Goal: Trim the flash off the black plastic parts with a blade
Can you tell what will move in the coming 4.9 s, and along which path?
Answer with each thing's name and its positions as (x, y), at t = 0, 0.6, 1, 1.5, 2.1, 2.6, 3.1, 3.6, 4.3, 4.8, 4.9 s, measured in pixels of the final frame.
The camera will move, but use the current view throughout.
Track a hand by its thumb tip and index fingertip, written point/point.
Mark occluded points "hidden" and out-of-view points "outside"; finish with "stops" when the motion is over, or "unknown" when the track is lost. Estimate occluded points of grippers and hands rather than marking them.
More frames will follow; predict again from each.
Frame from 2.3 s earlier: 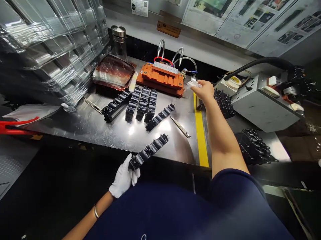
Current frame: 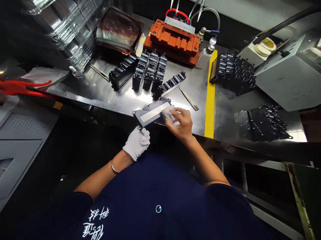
black ribbed plastic part: (153, 113) (154, 116) (156, 115) (150, 126) (174, 89) (172, 87) (176, 86) stops
black ribbed plastic part: (169, 85) (169, 85) (169, 85) (169, 85) (166, 83) (165, 79) stops
black ribbed plastic part: (258, 125) (258, 125) (258, 125) (258, 125) (258, 125) (258, 125) (258, 125) (257, 125) (176, 134) (147, 133) (147, 132)
small white wiping cloth: (169, 113) (153, 123) (176, 104) (184, 124) (197, 101) (183, 81) (186, 69) (187, 71) stops
slim metal trimming blade: (189, 99) (189, 99) (189, 99) (189, 99) (189, 99) (189, 99) (189, 99) (259, 112) (203, 151) (169, 120) (172, 122)
left hand: (144, 128)/(144, 131) (137, 121)/(145, 121) (150, 124)/(149, 123) (138, 132)/(140, 129) (174, 99)/(168, 94) (170, 105)/(166, 96) (169, 115)/(168, 107) (175, 117)/(173, 108) (177, 139)/(174, 132) (148, 134)/(147, 123) (147, 137)/(140, 120)
right hand: (165, 120)/(167, 113) (150, 133)/(150, 123) (173, 109)/(176, 103) (184, 131)/(182, 120) (200, 100)/(194, 99) (182, 82)/(183, 81) (187, 72)/(191, 66) (249, 118)/(248, 116) (187, 148)/(183, 144) (168, 119)/(164, 119) (164, 117)/(163, 113)

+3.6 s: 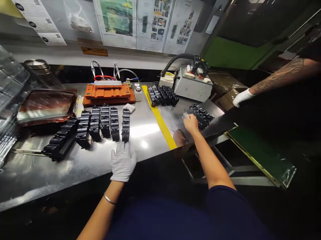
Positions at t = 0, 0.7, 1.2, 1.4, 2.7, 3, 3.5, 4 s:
black ribbed plastic part: (196, 120) (150, 163) (119, 184) (118, 183) (120, 185) (119, 185) (119, 184) (120, 180)
slim metal trimming blade: (186, 116) (171, 168) (129, 160) (133, 160) (128, 170) (127, 170) (127, 171) (129, 174)
left hand: (137, 151)/(132, 144) (147, 172)/(144, 165) (114, 190)/(112, 175) (114, 194)/(104, 176) (108, 198)/(101, 185) (108, 197)/(100, 185) (108, 196)/(100, 183) (110, 194)/(101, 182)
right hand: (186, 120)/(186, 119) (161, 174)/(160, 169) (130, 158)/(130, 157) (126, 157)/(126, 153) (123, 172)/(130, 169) (122, 173)/(131, 168) (122, 172)/(130, 167) (125, 171)/(131, 169)

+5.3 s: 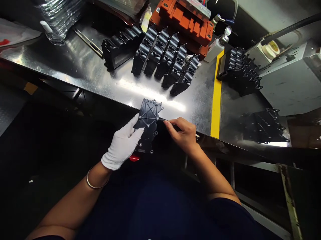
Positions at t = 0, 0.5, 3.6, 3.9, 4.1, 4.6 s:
black ribbed plastic part: (147, 125) (147, 125) (109, 138) (92, 130) (83, 136) (83, 141)
slim metal trimming blade: (179, 127) (179, 127) (147, 145) (134, 141) (130, 145) (134, 141)
left hand: (145, 130)/(137, 115) (145, 129)/(137, 114) (111, 144)/(113, 138) (107, 130)/(99, 124) (110, 134)/(87, 129) (104, 137)/(78, 133)
right hand: (166, 122)/(168, 125) (166, 121)/(167, 123) (128, 152)/(130, 138) (131, 143)/(132, 137) (130, 147)/(128, 145) (134, 144)/(133, 143)

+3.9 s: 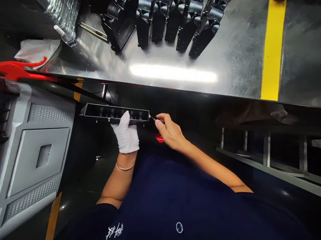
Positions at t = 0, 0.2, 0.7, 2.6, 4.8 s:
black ribbed plastic part: (116, 114) (110, 119) (111, 123) (137, 146) (137, 155)
slim metal trimming blade: (156, 121) (152, 124) (157, 121) (166, 110) (182, 113)
left hand: (128, 112)/(121, 108) (131, 114)/(111, 113) (126, 117)/(105, 117) (139, 144)/(143, 138) (143, 149)/(151, 140)
right hand: (153, 122)/(154, 118) (152, 125)/(151, 125) (157, 123)/(157, 124) (157, 111)/(156, 109) (163, 123)/(167, 121)

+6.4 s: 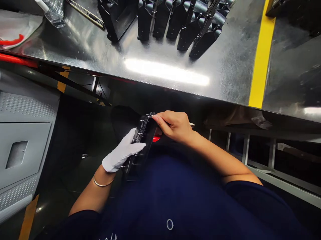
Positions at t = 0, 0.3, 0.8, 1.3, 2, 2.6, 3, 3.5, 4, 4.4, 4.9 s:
black ribbed plastic part: (140, 145) (139, 124) (144, 134) (146, 136) (150, 148) (146, 144) (142, 147) (143, 148) (146, 119) (135, 124) (137, 128)
slim metal trimming blade: (175, 121) (168, 113) (180, 123) (181, 128) (183, 126) (173, 132) (174, 128) (174, 133) (177, 118) (163, 123) (164, 123)
left hand: (147, 142)/(147, 133) (145, 134)/(129, 120) (146, 145)/(131, 127) (149, 148)/(138, 130) (141, 147)/(145, 137) (143, 149)/(143, 131) (143, 145)/(145, 134) (142, 143)/(144, 132) (127, 124)/(113, 118) (132, 122)/(134, 117) (132, 125)/(134, 117)
right hand: (154, 118)/(155, 121) (163, 115)/(161, 115) (159, 141)/(171, 127) (158, 144)/(176, 132) (165, 128)/(170, 130) (165, 158)/(166, 136) (159, 158)/(166, 131) (162, 159)/(172, 140) (163, 117)/(162, 120) (155, 125)/(153, 127) (165, 119)/(157, 114)

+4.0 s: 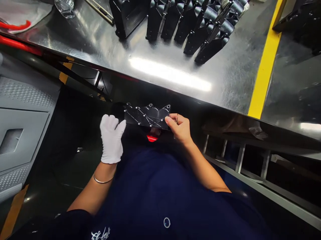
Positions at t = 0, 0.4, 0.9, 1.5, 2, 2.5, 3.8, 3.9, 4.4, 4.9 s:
black ribbed plastic part: (146, 117) (135, 122) (136, 126) (137, 128) (133, 128) (135, 136) (142, 142) (146, 122) (131, 123) (130, 127)
slim metal trimming blade: (177, 120) (163, 124) (164, 124) (166, 124) (159, 126) (171, 142) (187, 127) (193, 123) (171, 126) (161, 122)
left hand: (126, 121)/(113, 113) (132, 119)/(134, 114) (131, 122)/(134, 115) (130, 126)/(134, 117) (130, 128)/(132, 124) (133, 140)/(136, 127) (141, 129)/(142, 138) unknown
right hand: (163, 118)/(161, 120) (155, 125)/(152, 126) (165, 119)/(157, 114) (164, 124)/(165, 126) (156, 125)/(157, 126) (157, 171)/(163, 150) (169, 138)/(165, 115) (171, 130)/(171, 112) (159, 126)/(158, 129) (158, 125)/(157, 125)

